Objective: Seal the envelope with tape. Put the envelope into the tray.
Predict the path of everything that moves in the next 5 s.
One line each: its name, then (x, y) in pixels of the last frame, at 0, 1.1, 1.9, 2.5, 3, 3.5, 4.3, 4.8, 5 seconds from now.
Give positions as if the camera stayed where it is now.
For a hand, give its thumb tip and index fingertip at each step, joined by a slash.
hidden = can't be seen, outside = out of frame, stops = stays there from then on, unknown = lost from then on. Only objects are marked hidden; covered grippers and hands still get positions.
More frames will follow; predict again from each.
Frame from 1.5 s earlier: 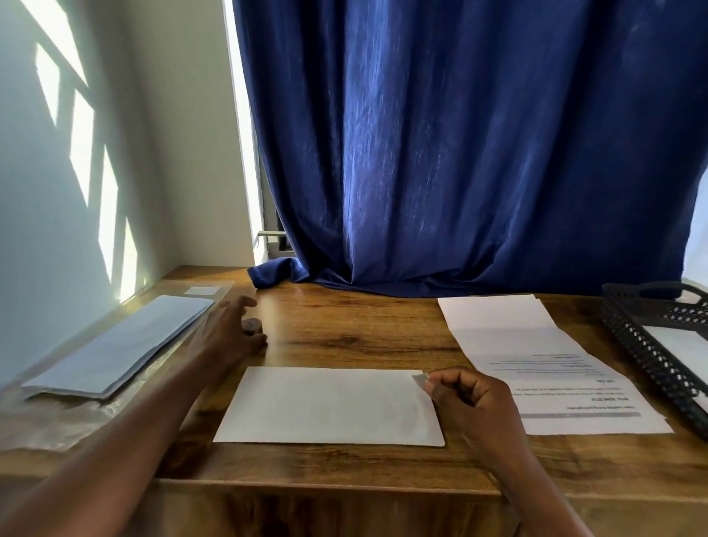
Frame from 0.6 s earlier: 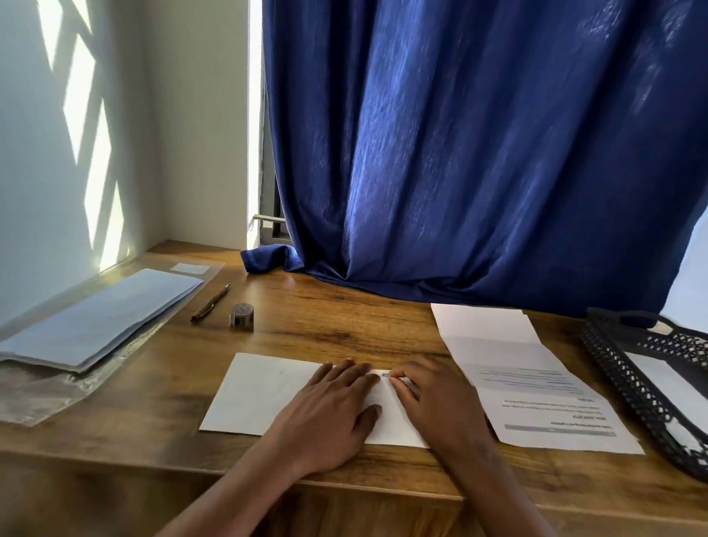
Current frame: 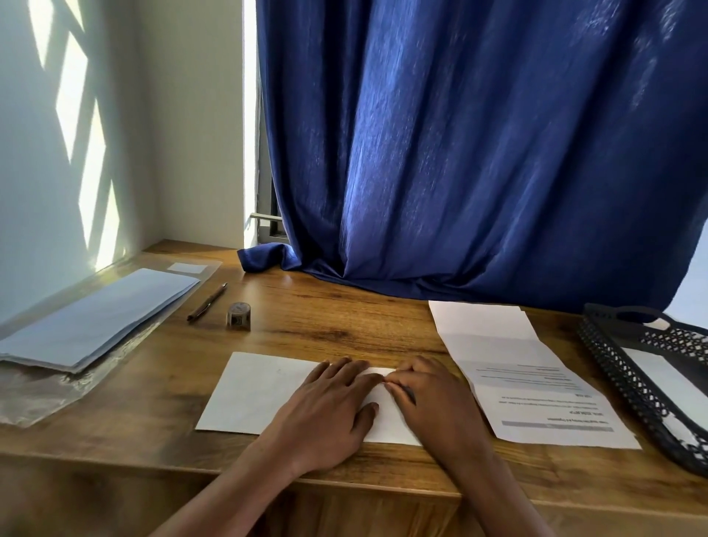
white envelope: (313, 400) (313, 400) (313, 400) (313, 400) (313, 400) (321, 400) (510, 350) outside (707, 389)
small piece of dark tape: hidden (386, 382) (386, 379) (387, 382) (387, 382) (457, 382) (587, 382) outside outside
left hand: (378, 401)/(384, 365) (377, 399)/(388, 373) (380, 401)/(377, 357) (380, 402)/(377, 357) (379, 399)/(363, 333) (385, 409)/(359, 324) (403, 414)/(405, 336) (461, 414)/(450, 359) (464, 416)/(453, 363)
right hand: (386, 379)/(381, 370) (390, 389)/(389, 361) (388, 396)/(376, 371) (390, 392)/(387, 362) (422, 365)/(411, 352) (353, 363)/(351, 353) (535, 339)/(531, 341) outside outside

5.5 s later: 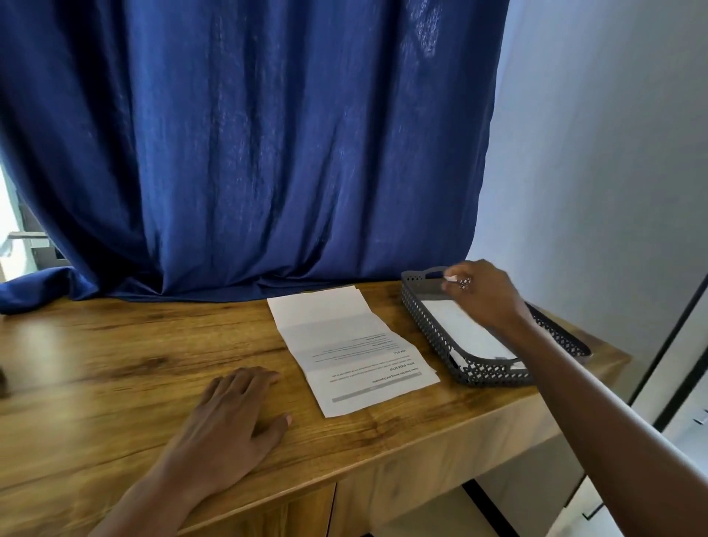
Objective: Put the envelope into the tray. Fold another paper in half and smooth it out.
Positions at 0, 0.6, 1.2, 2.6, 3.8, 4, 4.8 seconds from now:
printed sheet of paper: (345, 349) (345, 349) (329, 346) (172, 444) (138, 463) stops
left hand: (291, 410)/(282, 363) (289, 409)/(283, 364) (300, 432)/(277, 356) (155, 431)/(156, 384) (220, 437)/(219, 388) (162, 451)/(159, 396) (88, 458)/(84, 399)
right hand: (444, 283)/(443, 281) (319, 427)/(338, 383) (276, 356)/(286, 360) (162, 446)/(161, 432) (226, 410)/(239, 366) (226, 410)/(239, 366) (94, 494)/(122, 420)

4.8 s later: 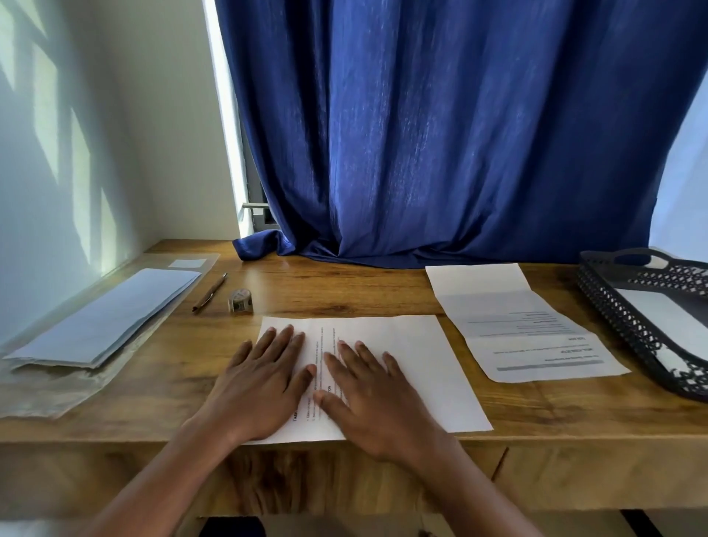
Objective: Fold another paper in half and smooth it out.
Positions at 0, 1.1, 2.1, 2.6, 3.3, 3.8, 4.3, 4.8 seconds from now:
printed sheet of paper: (360, 376) (360, 376) (360, 376) (360, 376) (349, 380) (335, 385) (345, 340) (354, 331)
left hand: (310, 365)/(301, 325) (337, 347)/(327, 315) (305, 371)/(293, 331) (347, 389)/(344, 344) (309, 392)/(296, 350) (248, 420)/(283, 358) (282, 350)/(285, 319) (309, 327)/(281, 284)
right hand: (316, 391)/(326, 345) (370, 339)/(384, 313) (394, 366)/(405, 332) (354, 387)/(361, 345) (356, 438)/(369, 350) (394, 443)/(366, 413) (406, 339)/(401, 337) (396, 323)/(423, 287)

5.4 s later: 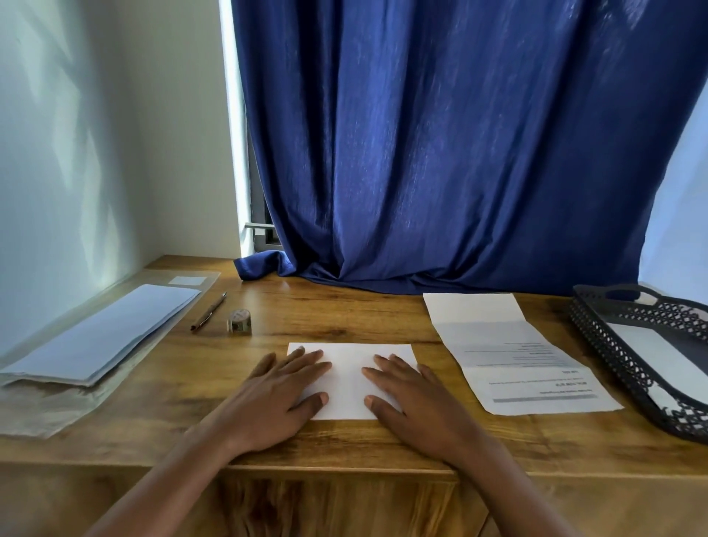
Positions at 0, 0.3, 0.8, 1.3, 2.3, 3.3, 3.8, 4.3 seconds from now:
printed sheet of paper: (351, 381) (354, 405) (361, 402) (364, 404) (372, 392) (378, 406) (370, 403) (361, 403)
left hand: (325, 392)/(333, 354) (336, 400)/(341, 358) (355, 405)/(352, 362) (358, 452)/(353, 379) (333, 374)/(308, 323) (369, 423)/(372, 373) (341, 410)/(330, 365) (390, 423)/(389, 376)
right hand: (367, 394)/(364, 362) (377, 408)/(372, 371) (353, 398)/(362, 363) (393, 428)/(391, 375) (423, 382)/(434, 349) (369, 401)/(369, 361) (400, 424)/(411, 374) (397, 420)/(411, 374)

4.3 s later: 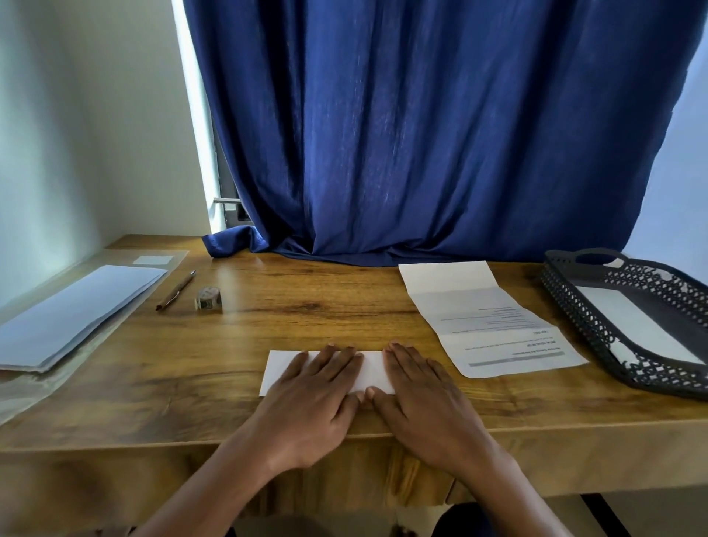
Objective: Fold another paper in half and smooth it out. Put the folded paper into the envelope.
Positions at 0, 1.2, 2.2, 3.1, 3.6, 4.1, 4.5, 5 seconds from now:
printed sheet of paper: (335, 373) (364, 410) (344, 344) (345, 348) (344, 347) (349, 359) (340, 361) (368, 395)
white envelope: (72, 316) (72, 316) (72, 316) (72, 316) (72, 308) (107, 193) (171, 158) (246, 310)
left hand: (363, 391)/(363, 346) (283, 370)/(281, 330) (294, 379)/(287, 339) (110, 310)/(89, 297) (84, 305)/(80, 310) (47, 200)/(54, 201) (118, 214)/(127, 209) (277, 349)/(262, 333)
right hand: (370, 388)/(385, 343) (367, 448)/(359, 381) (340, 322)/(343, 327) (341, 330)/(345, 329) (340, 331)/(346, 330) (344, 338)/(326, 340) (326, 334)/(319, 332) (346, 329)/(336, 348)

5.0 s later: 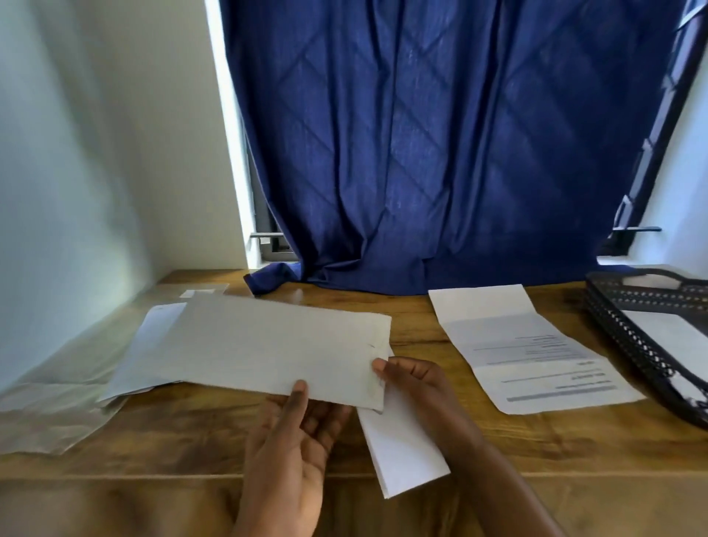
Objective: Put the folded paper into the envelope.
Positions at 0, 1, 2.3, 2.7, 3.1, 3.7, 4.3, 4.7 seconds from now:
printed sheet of paper: (398, 432) (416, 429) (466, 391) (476, 414) (439, 386) (414, 367) hidden hidden
white envelope: (277, 349) (296, 386) (285, 386) (282, 385) (284, 384) (281, 385) (287, 385) (288, 386)
left hand: (307, 383)/(293, 366) (384, 432)/(371, 324) (384, 418)/(364, 323) (383, 419)/(369, 327) (385, 424)/(374, 332) (384, 416)/(367, 325) stops
right hand: (374, 362)/(365, 382) (387, 353)/(380, 382) (458, 374)/(462, 328) (449, 395)/(451, 391) (405, 375)/(410, 354) (407, 346)/(430, 300) (374, 376)/(368, 387) (379, 363)/(368, 366)

